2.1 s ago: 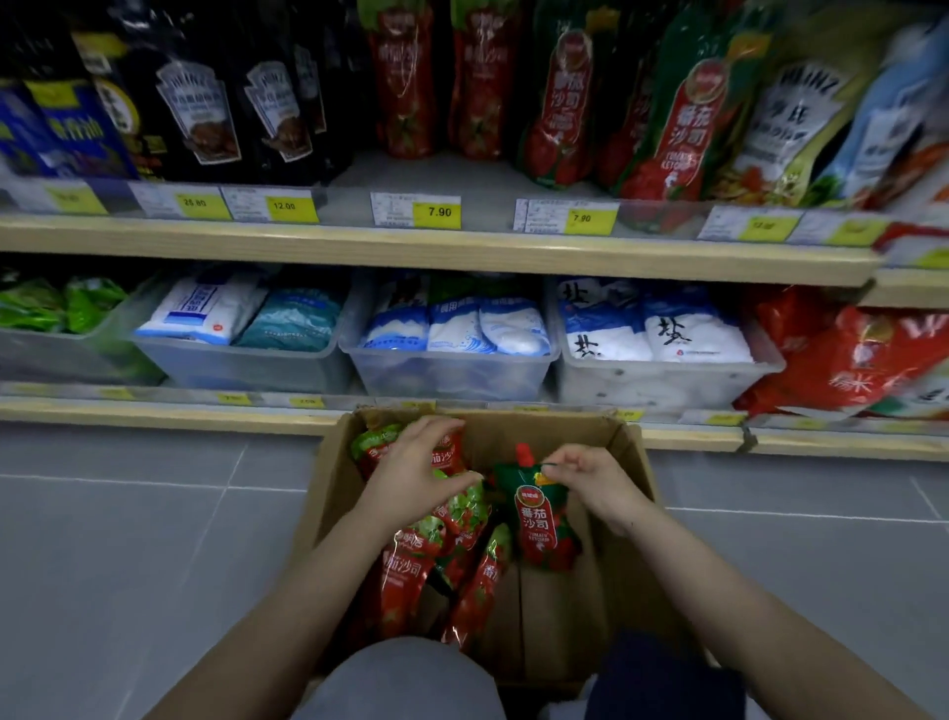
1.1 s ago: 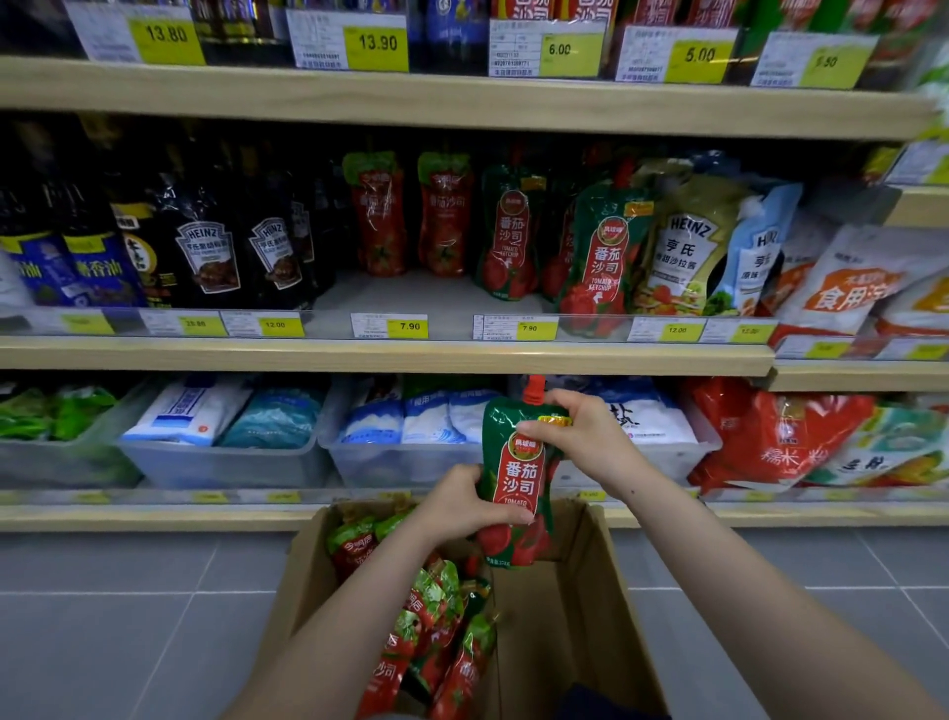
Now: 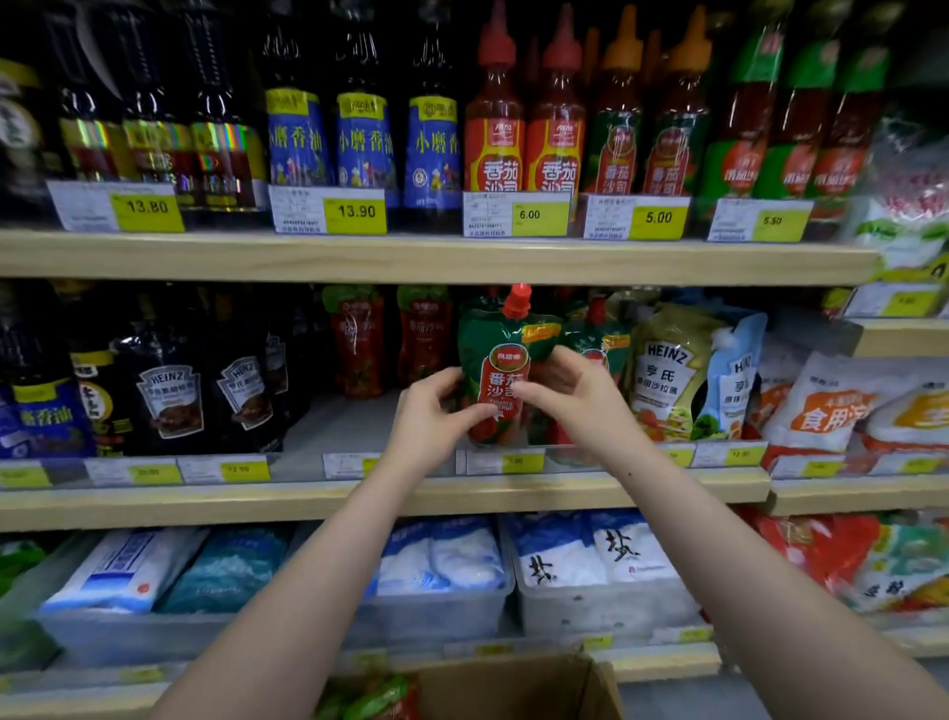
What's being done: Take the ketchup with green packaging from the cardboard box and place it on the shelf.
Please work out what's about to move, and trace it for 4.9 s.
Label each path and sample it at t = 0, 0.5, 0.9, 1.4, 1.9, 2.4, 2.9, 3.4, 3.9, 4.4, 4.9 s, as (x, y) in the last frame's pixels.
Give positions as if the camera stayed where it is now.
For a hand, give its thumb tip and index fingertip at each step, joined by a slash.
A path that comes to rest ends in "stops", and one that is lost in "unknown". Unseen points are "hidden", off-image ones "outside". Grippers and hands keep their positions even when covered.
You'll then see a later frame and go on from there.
left hand: (498, 407)/(490, 379) (495, 406)/(494, 393) (466, 423)/(471, 419) (469, 413)/(482, 400) (457, 445)/(457, 420) outside outside outside outside outside/(492, 692) outside
right hand: (510, 381)/(512, 357) (496, 393)/(524, 346) (502, 423)/(491, 424) (499, 414)/(492, 408) (489, 455)/(478, 431) outside outside outside outside (481, 641)/(474, 644) (484, 642)/(477, 636)

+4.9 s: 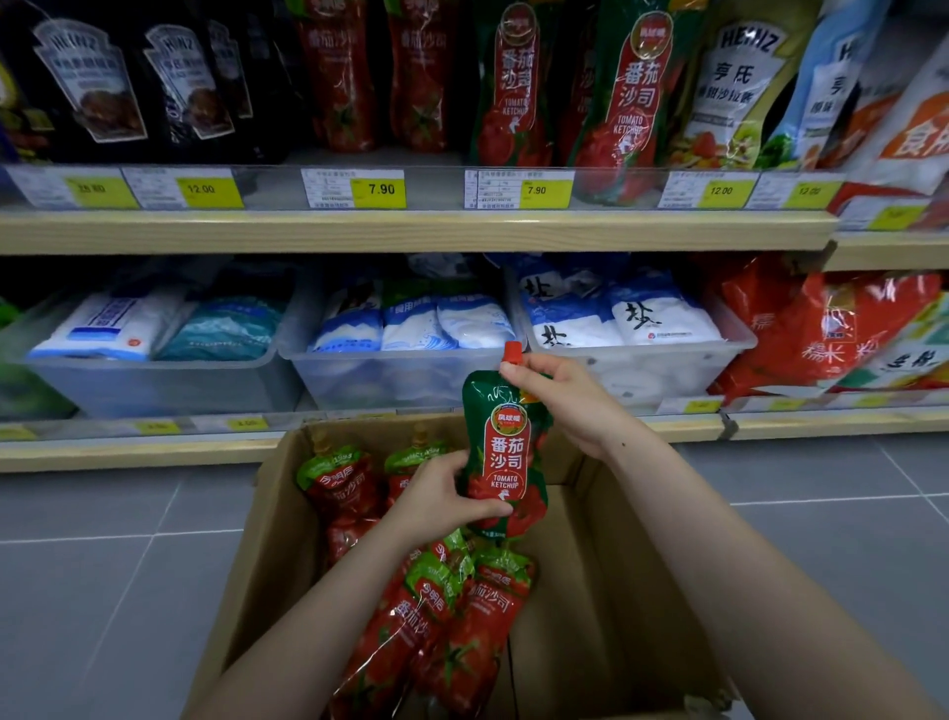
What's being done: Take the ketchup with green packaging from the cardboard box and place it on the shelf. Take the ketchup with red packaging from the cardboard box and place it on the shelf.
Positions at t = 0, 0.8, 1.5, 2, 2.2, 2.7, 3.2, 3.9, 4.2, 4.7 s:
green ketchup pouch with red cap: (506, 450) (550, 209) (542, 65) (536, 74) stops
red ketchup pouch with light green top: (411, 472) (411, 472) (411, 472) (411, 472) (411, 472) (411, 472) (411, 483) (422, 404) (461, 377) (458, 334)
left hand: (515, 508)/(502, 457) (528, 289)/(522, 249) (532, 133)/(509, 103) (537, 138)/(502, 118) (507, 167)/(459, 77) (330, 476)/(321, 425) (337, 495)/(312, 430) (455, 442)/(435, 406) (494, 418)/(471, 381) (473, 384)/(454, 348)
right hand: (498, 369)/(490, 370) (526, 255)/(542, 206) (523, 99)/(555, 74) (524, 102)/(555, 91) (530, 151)/(579, 90) (415, 441)/(416, 392) (417, 450)/(409, 429) (418, 316)/(414, 302) (423, 307)/(449, 303) (454, 229)/(451, 228)

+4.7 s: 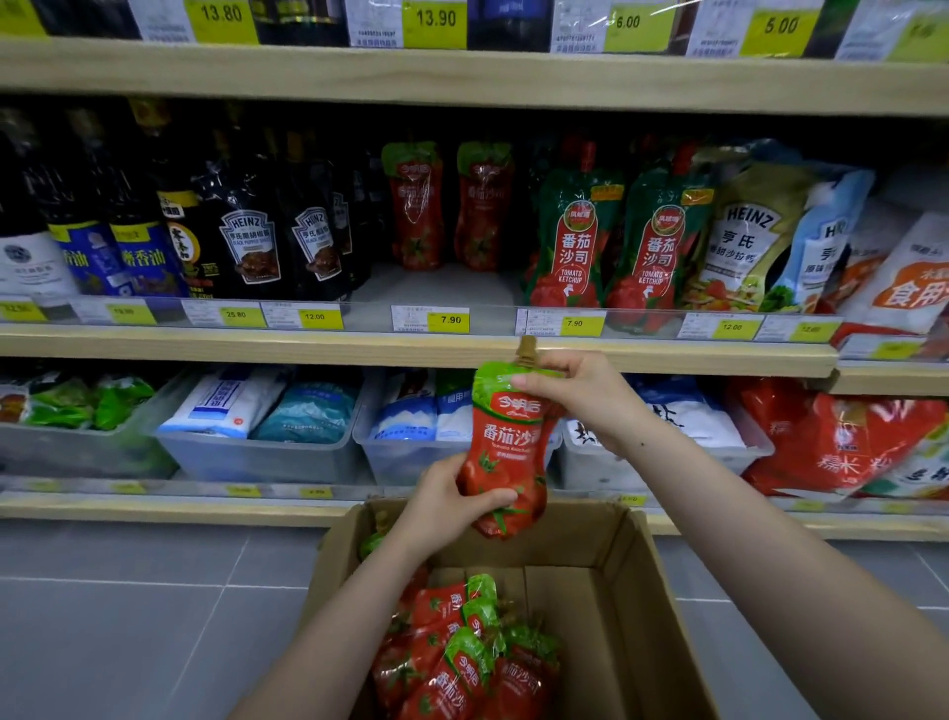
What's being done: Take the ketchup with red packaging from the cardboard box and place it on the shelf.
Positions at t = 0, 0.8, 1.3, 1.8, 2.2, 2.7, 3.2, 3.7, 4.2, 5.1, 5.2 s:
red ketchup pouch with light green top: (509, 448) (488, 382) (466, 233) (478, 242) (480, 240) (483, 225) stops
red ketchup pouch with light green top: (374, 546) (374, 546) (374, 546) (374, 546) (374, 546) (374, 546) (374, 546) (374, 546) (390, 560) (499, 508) (512, 505)
left hand: (519, 491)/(504, 457) (498, 428)/(485, 395) (488, 273)/(474, 243) (464, 288)/(437, 265) (445, 281)/(458, 275) (451, 269)/(465, 252) (375, 469)/(380, 441) (371, 599)/(369, 549) (367, 597)/(369, 561) (522, 533)/(501, 494) (537, 529)/(509, 487)
right hand: (512, 377)/(510, 374) (513, 324)/(502, 328) (481, 250)/(480, 221) (489, 265)/(510, 238) (500, 291)/(480, 271) (490, 281)/(481, 255) (465, 442)/(449, 419) (439, 553)/(425, 521) (406, 534)/(403, 535) (476, 458)/(480, 443) (482, 447)/(496, 447)

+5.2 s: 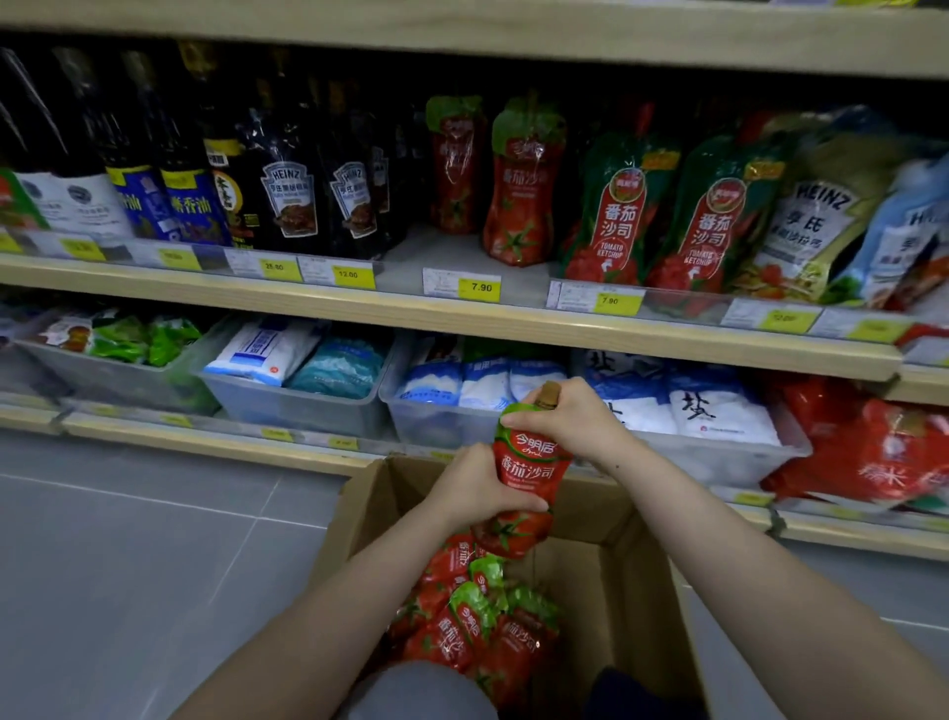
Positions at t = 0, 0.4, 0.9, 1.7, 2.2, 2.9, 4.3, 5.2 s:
red ketchup pouch with light green top: (525, 478) (590, 430) (565, 387) (465, 306) (517, 158) (517, 198) (520, 188) (520, 188)
left hand: (548, 503)/(526, 460) (596, 487)/(572, 426) (567, 433)/(551, 381) (475, 361)/(476, 315) (528, 200)/(516, 170) (490, 261)/(483, 239) (416, 395)/(429, 369) (417, 516)/(419, 471)
right hand: (501, 419)/(515, 420) (570, 341)/(578, 358) (547, 299)/(554, 310) (472, 309)/(480, 282) (520, 165)/(520, 137) (517, 252)/(525, 226) (488, 399)/(476, 383) (480, 593)/(478, 567)

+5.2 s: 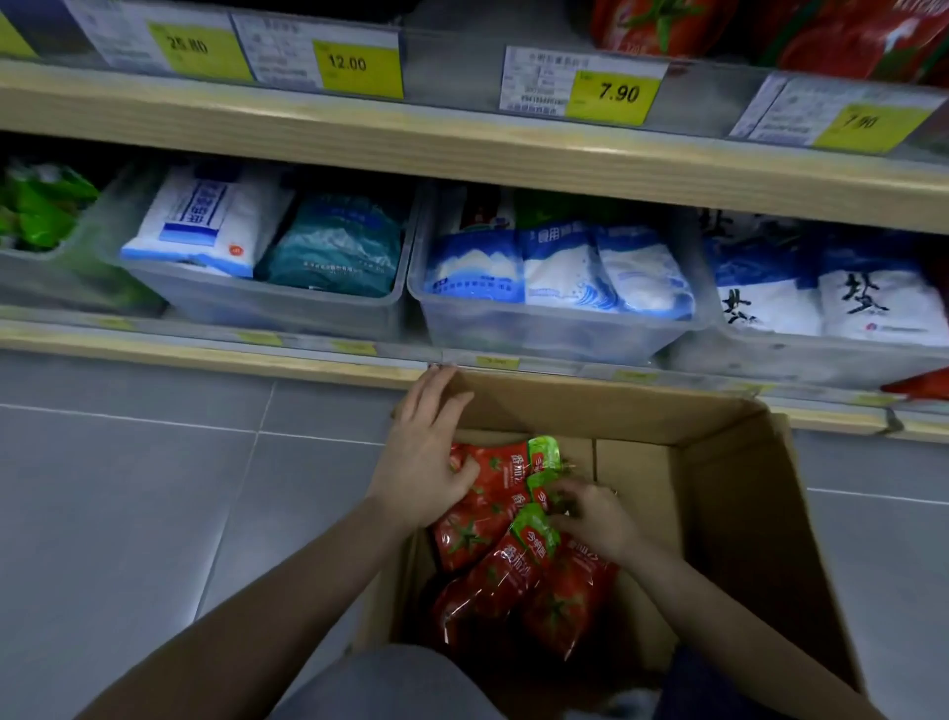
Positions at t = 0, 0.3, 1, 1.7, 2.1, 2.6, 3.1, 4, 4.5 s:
red ketchup pouch with light green top: (497, 576) (501, 583) (565, 711) (858, 433) (836, 115) outside outside outside (694, 23)
left hand: (476, 451)/(470, 392) (474, 452)/(471, 394) (470, 447)/(466, 385) (662, 378)/(652, 314) (707, 220)/(686, 174) (707, 14)/(627, 19) outside outside (717, 122)/(671, 0)
right hand: (547, 520)/(539, 487) (558, 529)/(549, 499) (551, 511)/(554, 471) (758, 188)/(829, 107) (788, 163)/(816, 139) (687, 151)/(670, 201) (668, 114)/(630, 92) (649, 142)/(634, 176) (646, 215)/(668, 125)

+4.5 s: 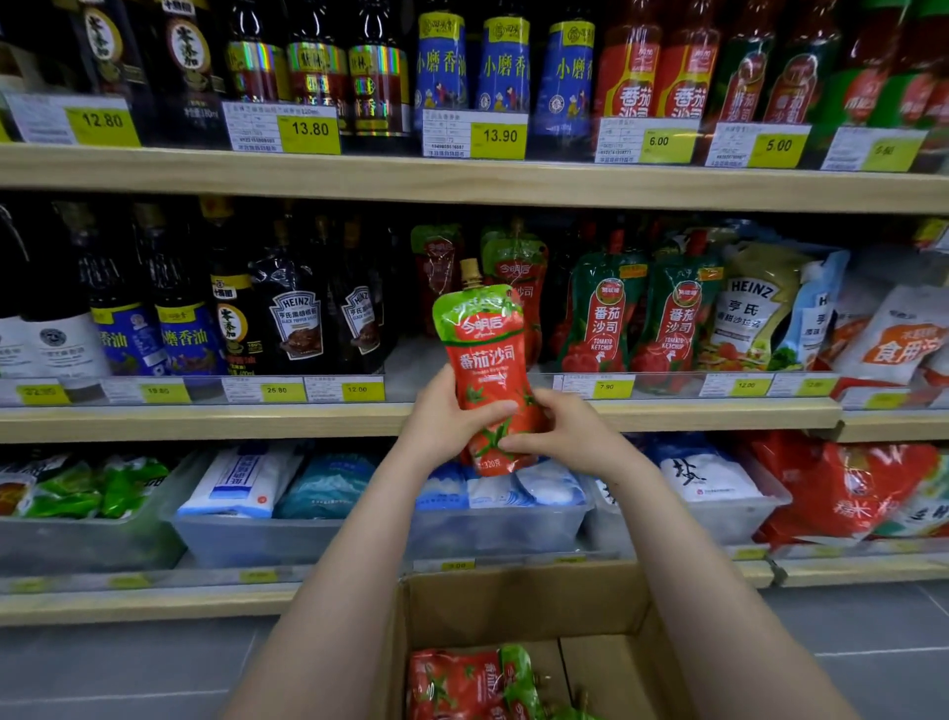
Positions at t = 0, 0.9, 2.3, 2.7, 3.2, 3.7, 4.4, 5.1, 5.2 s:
red ketchup pouch with light green top: (489, 379) (522, 334) (519, 318) stops
red ketchup pouch with light green top: (464, 675) (464, 675) (464, 675) (464, 675) (464, 675) (476, 655) (537, 527) (542, 481) (544, 478)
left hand: (515, 402)/(490, 364) (524, 359)/(514, 324) (510, 373)/(485, 340) (463, 593)/(454, 552) (469, 628)/(460, 568) (466, 625)/(460, 568) (540, 531)/(542, 490) (558, 508)/(553, 463) (563, 510)/(552, 463)
right hand: (497, 440)/(499, 405) (534, 384)/(545, 335) (526, 385)/(548, 345) (509, 628)/(511, 583) (537, 695)/(536, 654) (531, 649)/(533, 644) (544, 458)/(540, 456) (542, 408)/(537, 411) (544, 407)/(542, 418)

